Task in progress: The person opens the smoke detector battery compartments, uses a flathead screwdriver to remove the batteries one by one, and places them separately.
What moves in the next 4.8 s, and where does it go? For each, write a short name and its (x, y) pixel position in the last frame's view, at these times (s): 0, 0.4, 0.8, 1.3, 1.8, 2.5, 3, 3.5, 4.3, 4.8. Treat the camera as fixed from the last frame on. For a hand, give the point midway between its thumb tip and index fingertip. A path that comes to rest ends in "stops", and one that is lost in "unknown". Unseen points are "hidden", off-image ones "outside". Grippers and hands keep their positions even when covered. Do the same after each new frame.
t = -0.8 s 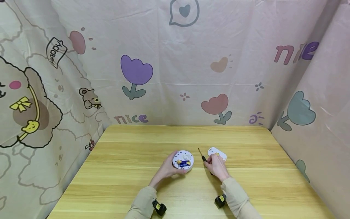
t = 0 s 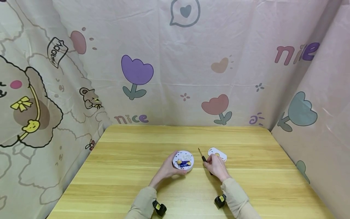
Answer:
blue and yellow battery: (185, 164) (185, 164) (185, 164) (185, 164) (185, 165) (185, 165) (186, 165) (190, 164) (196, 160) (204, 159)
right hand: (203, 164) (202, 162) (198, 159) (187, 164) (185, 165) (186, 165) (188, 164) (191, 162) (198, 161) (206, 160)

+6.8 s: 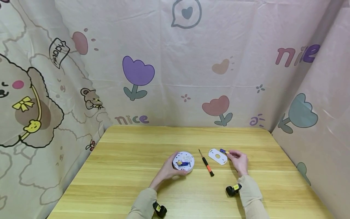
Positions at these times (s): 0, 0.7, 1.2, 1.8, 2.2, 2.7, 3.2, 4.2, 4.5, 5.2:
right hand: (226, 154) (226, 155) (225, 155) (224, 154) (215, 153) (203, 155) (196, 156) (186, 162) (185, 164) (182, 165)

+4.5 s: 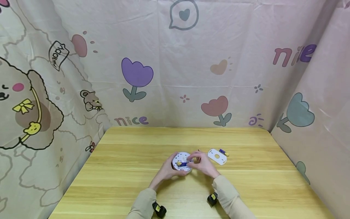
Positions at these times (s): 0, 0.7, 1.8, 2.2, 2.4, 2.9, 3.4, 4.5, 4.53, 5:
blue and yellow battery: (182, 164) (182, 164) (182, 162) (183, 161) (184, 160) (187, 158) (192, 156) (204, 154) (204, 154) (212, 153)
right hand: (184, 164) (181, 166) (179, 166) (180, 165) (181, 164) (184, 162) (189, 159) (203, 156) (204, 156) (212, 155)

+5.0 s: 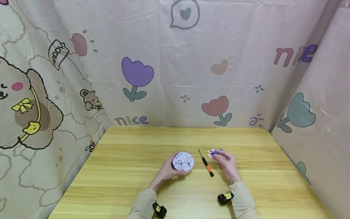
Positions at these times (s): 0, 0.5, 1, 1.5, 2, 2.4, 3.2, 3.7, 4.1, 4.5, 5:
blue and yellow battery: (212, 153) (221, 150) (227, 149) (230, 149) (229, 150) stops
right hand: (213, 155) (222, 153) (230, 152) (232, 151) (231, 152) (230, 152) (229, 153) (229, 153) (231, 152) stops

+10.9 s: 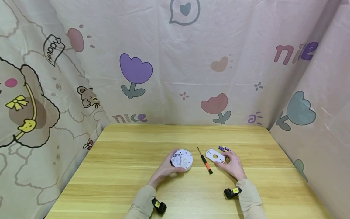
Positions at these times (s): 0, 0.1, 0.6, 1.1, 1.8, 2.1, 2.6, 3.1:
white oval cover plate: (215, 156) (216, 156) (209, 155) (194, 156) (185, 158) (183, 158) stops
right hand: (216, 161) (216, 160) (210, 159) (194, 161) (186, 162) (184, 161) stops

